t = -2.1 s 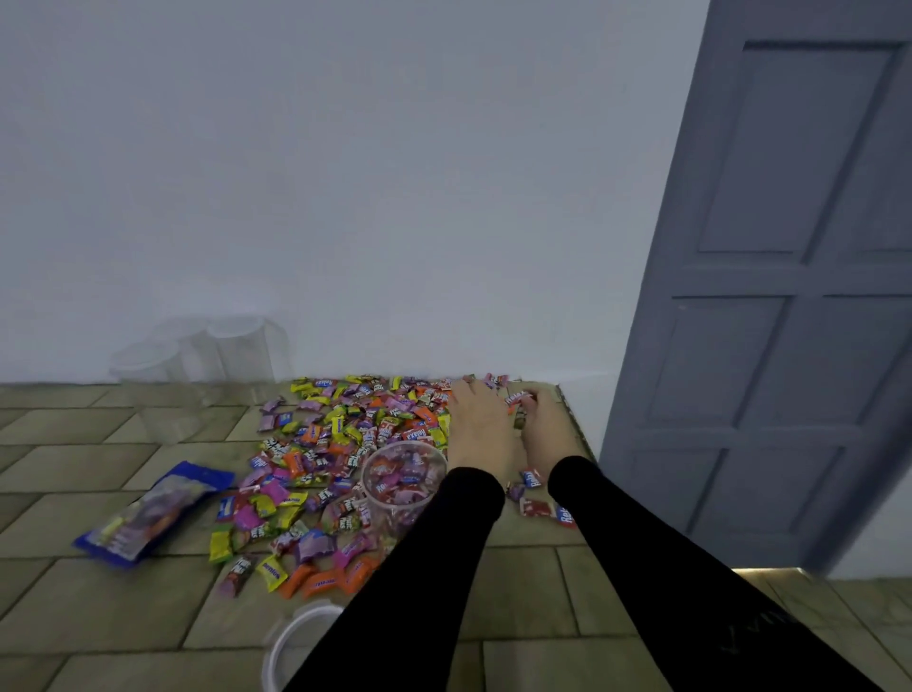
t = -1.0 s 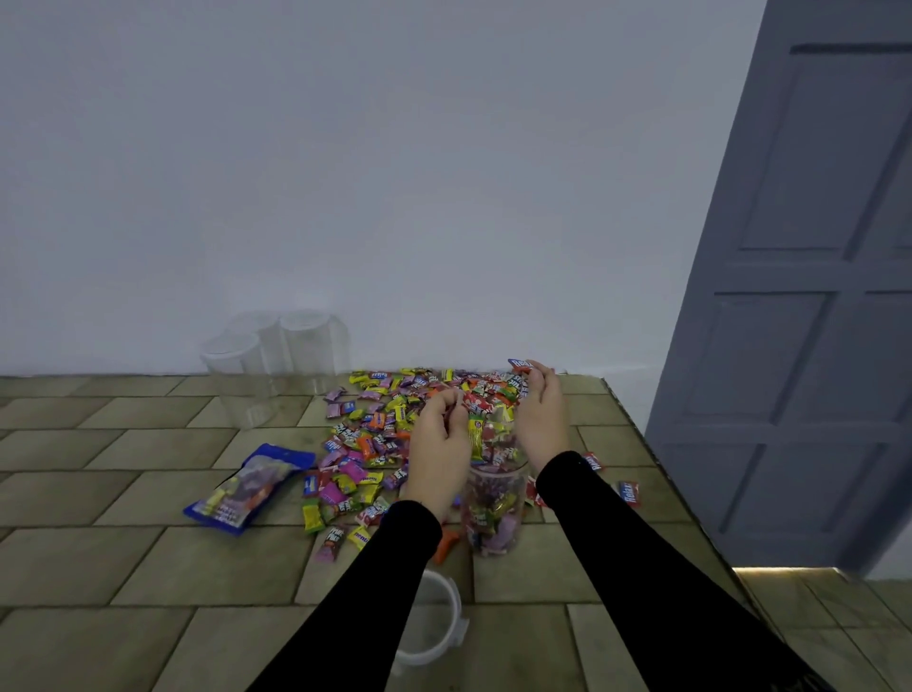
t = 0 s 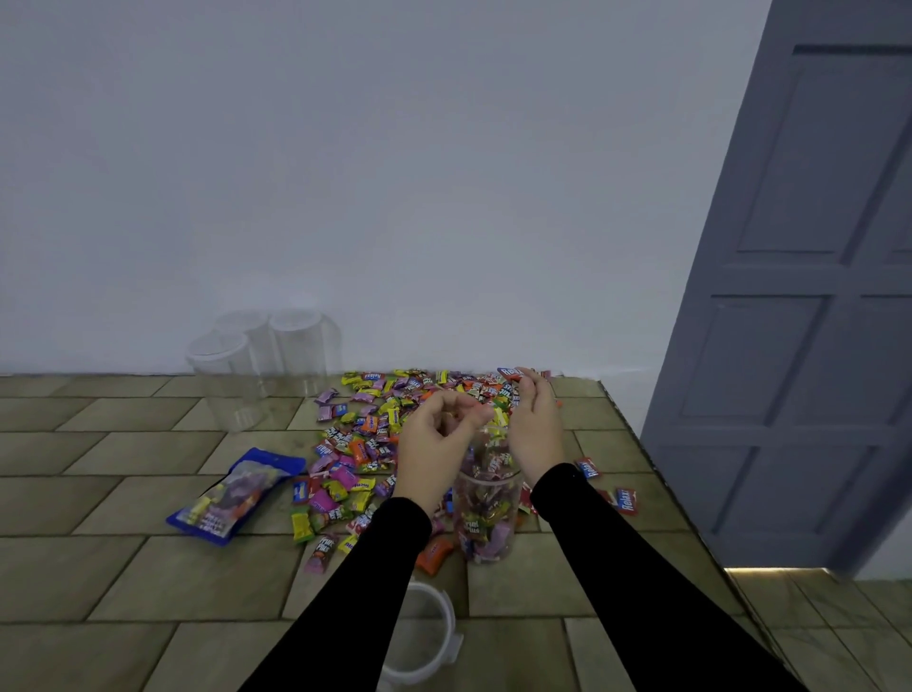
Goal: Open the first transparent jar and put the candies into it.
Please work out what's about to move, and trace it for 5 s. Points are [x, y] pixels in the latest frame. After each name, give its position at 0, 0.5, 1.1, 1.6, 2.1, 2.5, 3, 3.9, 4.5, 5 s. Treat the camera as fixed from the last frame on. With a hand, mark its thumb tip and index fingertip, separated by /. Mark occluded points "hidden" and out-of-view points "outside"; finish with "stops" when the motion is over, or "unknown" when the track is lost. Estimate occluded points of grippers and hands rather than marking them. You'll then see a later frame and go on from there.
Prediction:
handful of wrapped candies: [509, 385] [498, 382] [489, 397] [493, 411] [484, 458] stops
handful of wrapped candies: hidden hidden hidden hidden hidden hidden [569, 475] [540, 457] [545, 452] [562, 439]
left hand: [488, 404]/[479, 405] [430, 413]/[490, 429] [435, 408]/[487, 429] [443, 407]/[491, 429] [454, 384]/[473, 387] [564, 393]/[572, 381] [570, 484]/[545, 453] [525, 471]/[521, 466] [547, 494]/[534, 476] [537, 512]/[541, 481]
right hand: [529, 376]/[520, 367] [514, 375]/[502, 365] [493, 403]/[498, 392] [490, 414]/[485, 402] [517, 399]/[513, 395] [574, 443]/[570, 435] [577, 479]/[583, 452] [536, 460]/[534, 443] [543, 457]/[538, 440] [553, 440]/[554, 429]

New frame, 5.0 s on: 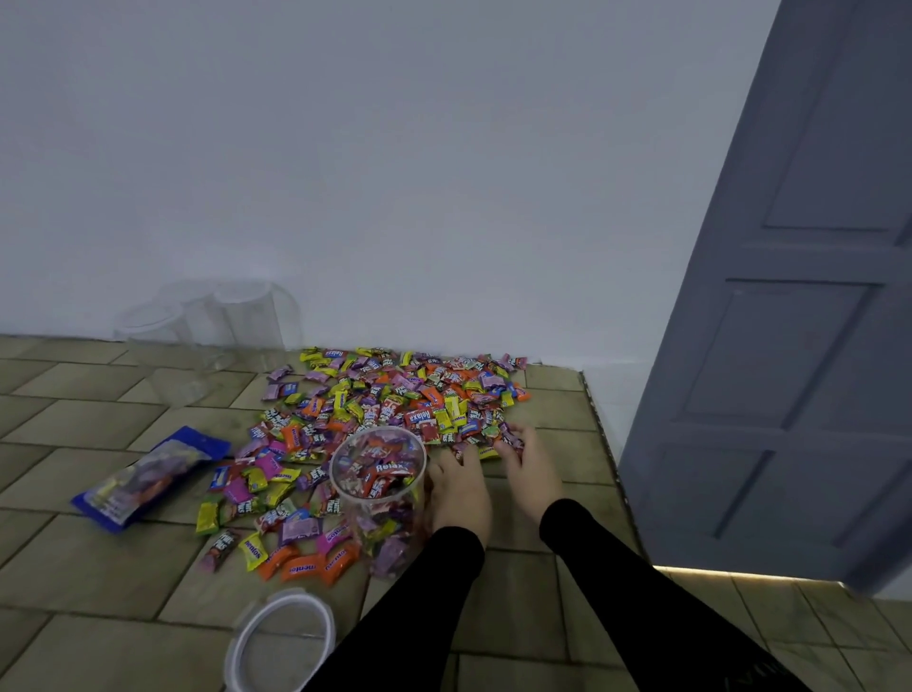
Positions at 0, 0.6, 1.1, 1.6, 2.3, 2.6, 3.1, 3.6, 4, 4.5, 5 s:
handful of wrapped candies: [510, 439] [514, 378] [450, 345] [441, 357] [440, 360] [440, 361] [439, 362] [426, 363] [422, 369] [403, 389] [385, 422]
handful of wrapped candies: [459, 452] [423, 409] [379, 354] [356, 385] [343, 407] [351, 415] [357, 425] [385, 469] [385, 469] [385, 469] hidden
left hand: [471, 520]/[482, 485] [483, 383]/[482, 354] [377, 360]/[380, 328] [357, 391]/[362, 359] [357, 421]/[351, 421] [367, 426]/[353, 398] [377, 423]/[381, 397] [316, 417]/[393, 433] [327, 426]/[392, 434] [342, 432]/[396, 433] [339, 432]/[390, 441]
right hand: [498, 441]/[505, 427] [502, 383]/[503, 375] [439, 350]/[449, 340] [427, 363]/[442, 350] [424, 364]/[441, 357] [419, 363]/[437, 358] [422, 366]/[435, 361] [411, 367]/[425, 356] [407, 373]/[420, 358] [398, 387]/[392, 375] [367, 419]/[370, 391]

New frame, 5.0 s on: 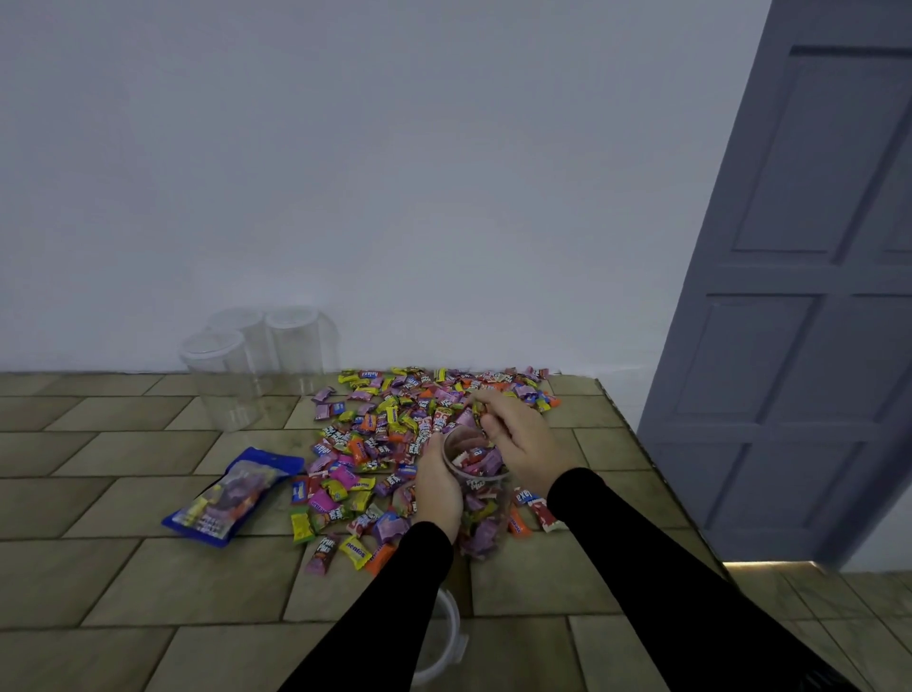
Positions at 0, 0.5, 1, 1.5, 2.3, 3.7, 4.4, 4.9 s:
handful of wrapped candies: [482, 419] [485, 426] [479, 457] [479, 457] [479, 457] [479, 457] [479, 457] hidden
handful of wrapped candies: hidden hidden hidden hidden [547, 381] [536, 386] [563, 362] [567, 330]
handful of wrapped candies: hidden hidden hidden hidden [517, 399] [503, 407] [510, 375] [532, 320]
left hand: [433, 434]/[482, 438] [435, 430]/[479, 434] [435, 397]/[459, 390] [556, 367]/[558, 356] [559, 406]/[529, 387] [527, 415]/[531, 425] [535, 387]/[523, 376] [532, 321]/[525, 315]
right hand: [480, 414]/[468, 394] [478, 426]/[455, 404] [514, 397]/[502, 385] [556, 404]/[546, 397] [551, 385]/[544, 376] [527, 381]/[524, 378] [550, 354]/[550, 350] [567, 316]/[565, 309]

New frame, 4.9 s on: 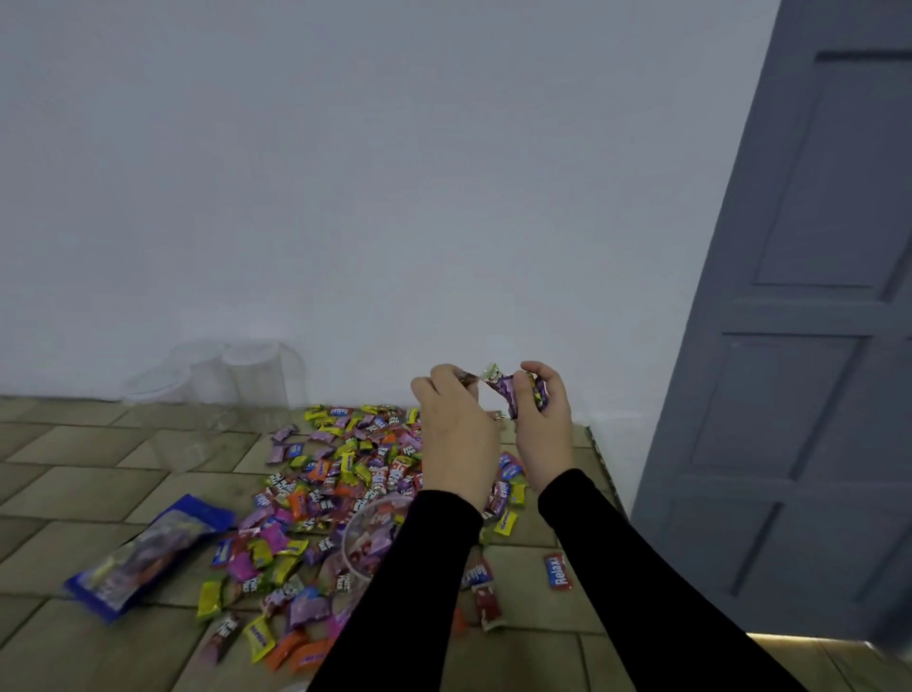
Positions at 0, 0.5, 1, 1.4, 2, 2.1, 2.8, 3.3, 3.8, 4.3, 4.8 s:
handful of wrapped candies: [516, 388] [444, 430] [425, 461] [433, 460] [430, 462] [430, 462] [427, 464] [417, 490] [397, 504] [376, 542] hidden
handful of wrapped candies: [465, 380] [358, 431] [344, 473] [351, 473] [359, 484] [354, 491] [374, 539] [374, 539] hidden hidden hidden
left hand: [465, 381]/[461, 372] [369, 425]/[368, 418] [361, 473]/[361, 467] [365, 471]/[366, 474] [380, 480]/[382, 478] [382, 483]/[387, 481] [308, 484]/[402, 500] [310, 481]/[377, 479] [333, 476]/[386, 491] [341, 479]/[396, 487] [332, 502]/[375, 505]
right hand: [517, 372]/[515, 364] [446, 407]/[441, 401] [429, 434]/[429, 430] [432, 437]/[432, 431] [428, 437]/[428, 433] [427, 438]/[427, 434] [416, 437]/[417, 432] [405, 481]/[390, 468] [383, 497]/[372, 478] [398, 513]/[385, 479] [347, 520]/[362, 475]

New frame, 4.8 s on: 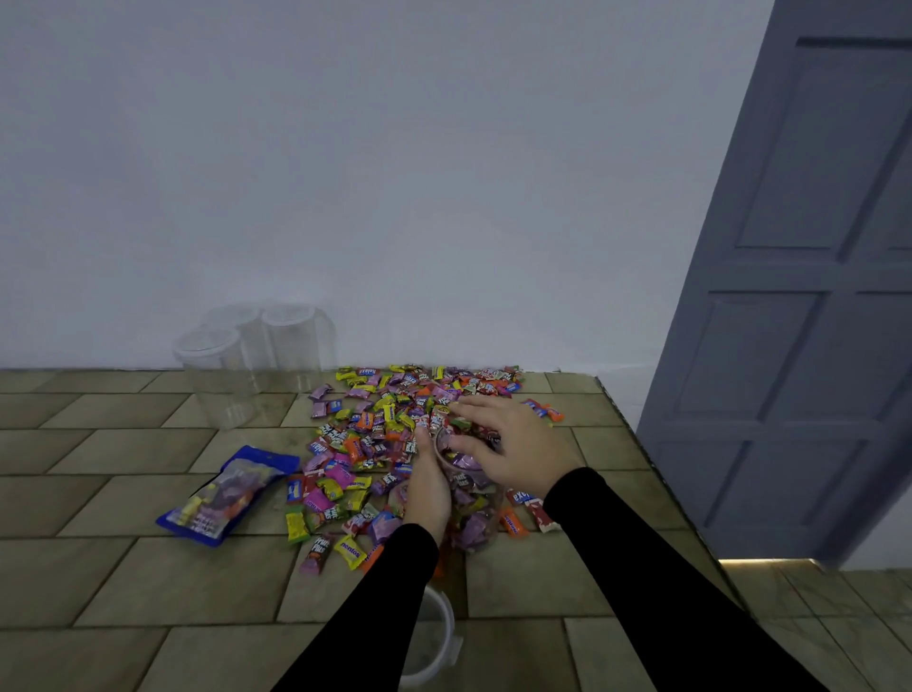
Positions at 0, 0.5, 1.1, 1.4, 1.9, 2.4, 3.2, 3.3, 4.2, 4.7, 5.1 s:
handful of wrapped candies: hidden hidden hidden hidden hidden hidden hidden hidden [317, 401] [317, 394] [338, 388]
left hand: [426, 424]/[449, 433] [423, 424]/[442, 430] [422, 427]/[442, 429] [423, 425]/[468, 446] [426, 427]/[438, 433] [424, 418]/[435, 425] [421, 426]/[465, 444] [415, 430]/[444, 446] [316, 429]/[318, 423] [328, 404]/[334, 402] [335, 397]/[334, 405]
right hand: [447, 435]/[446, 403] [473, 441]/[451, 429] [440, 448]/[436, 419] [459, 440]/[451, 435] [466, 441]/[454, 440] [470, 451]/[434, 408] [462, 456]/[446, 422] [443, 432]/[425, 403] [347, 403]/[341, 406] [327, 390]/[319, 386] [343, 385]/[340, 382]

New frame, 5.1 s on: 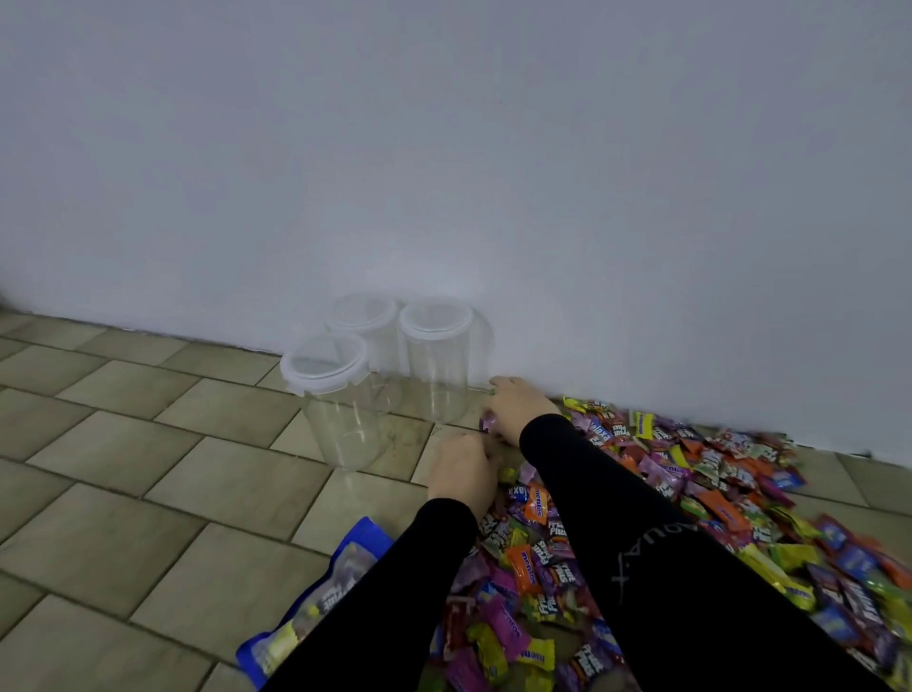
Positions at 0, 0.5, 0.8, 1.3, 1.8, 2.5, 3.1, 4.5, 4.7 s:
handful of wrapped candies: [489, 422] [494, 428] [510, 419] [611, 404] outside outside outside stops
handful of wrapped candies: hidden hidden [503, 451] [561, 461] [840, 676] outside outside outside outside
left hand: [490, 448]/[485, 455] [479, 458]/[484, 457] [490, 454]/[495, 452] [561, 454]/[578, 442] [803, 680]/[899, 639] outside outside outside outside
right hand: [496, 419]/[490, 410] [506, 429]/[501, 420] [525, 416]/[516, 420] [614, 407]/[607, 401] [903, 615]/[836, 557] outside outside outside outside

